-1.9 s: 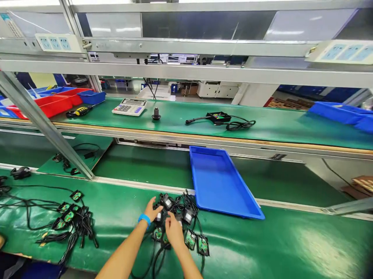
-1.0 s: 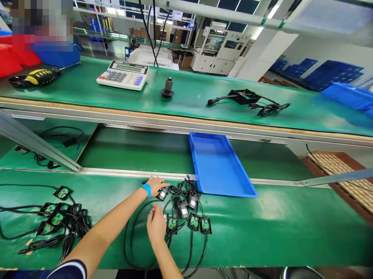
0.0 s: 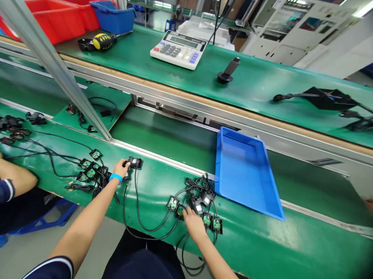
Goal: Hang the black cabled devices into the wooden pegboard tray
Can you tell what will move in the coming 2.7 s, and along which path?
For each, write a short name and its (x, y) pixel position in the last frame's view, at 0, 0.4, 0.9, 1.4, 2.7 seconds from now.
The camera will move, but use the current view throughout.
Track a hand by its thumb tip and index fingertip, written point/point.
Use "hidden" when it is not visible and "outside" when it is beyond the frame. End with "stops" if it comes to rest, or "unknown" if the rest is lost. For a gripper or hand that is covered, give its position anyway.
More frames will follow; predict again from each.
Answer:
right hand: (189, 218)/(182, 214) (170, 199)/(168, 199) (177, 209)/(172, 211) (174, 202)/(168, 200) unknown

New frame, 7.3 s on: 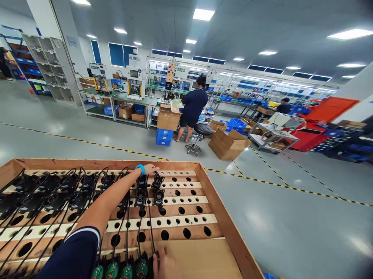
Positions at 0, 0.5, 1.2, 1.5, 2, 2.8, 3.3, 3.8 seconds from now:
left hand: (160, 168)/(153, 173) (155, 172)/(154, 175) (151, 167)/(152, 167) (150, 224)/(153, 213) (157, 278)/(166, 249) (141, 274)/(145, 244) (156, 265)/(155, 240) (156, 267)/(156, 242)

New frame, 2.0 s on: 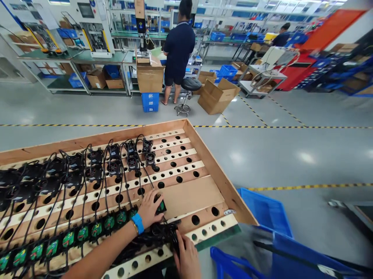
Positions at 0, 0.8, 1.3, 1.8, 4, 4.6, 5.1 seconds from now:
left hand: (159, 214)/(163, 196) (146, 215)/(145, 197) (156, 207)/(153, 192) (157, 208)/(154, 193) unknown
right hand: (179, 247)/(176, 230) (175, 234)/(166, 222) (171, 212)/(163, 205) (151, 189)/(154, 193) unknown

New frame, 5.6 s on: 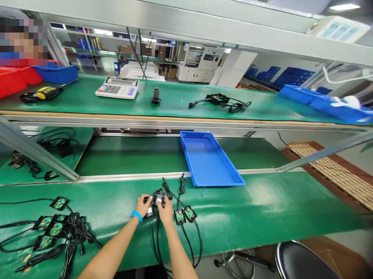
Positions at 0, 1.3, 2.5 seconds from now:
pair of black cabled devices with green circuit boards: (156, 203) (114, 200) (113, 202)
left hand: (150, 198)/(148, 198) (109, 196)/(108, 192) (107, 197)/(106, 193)

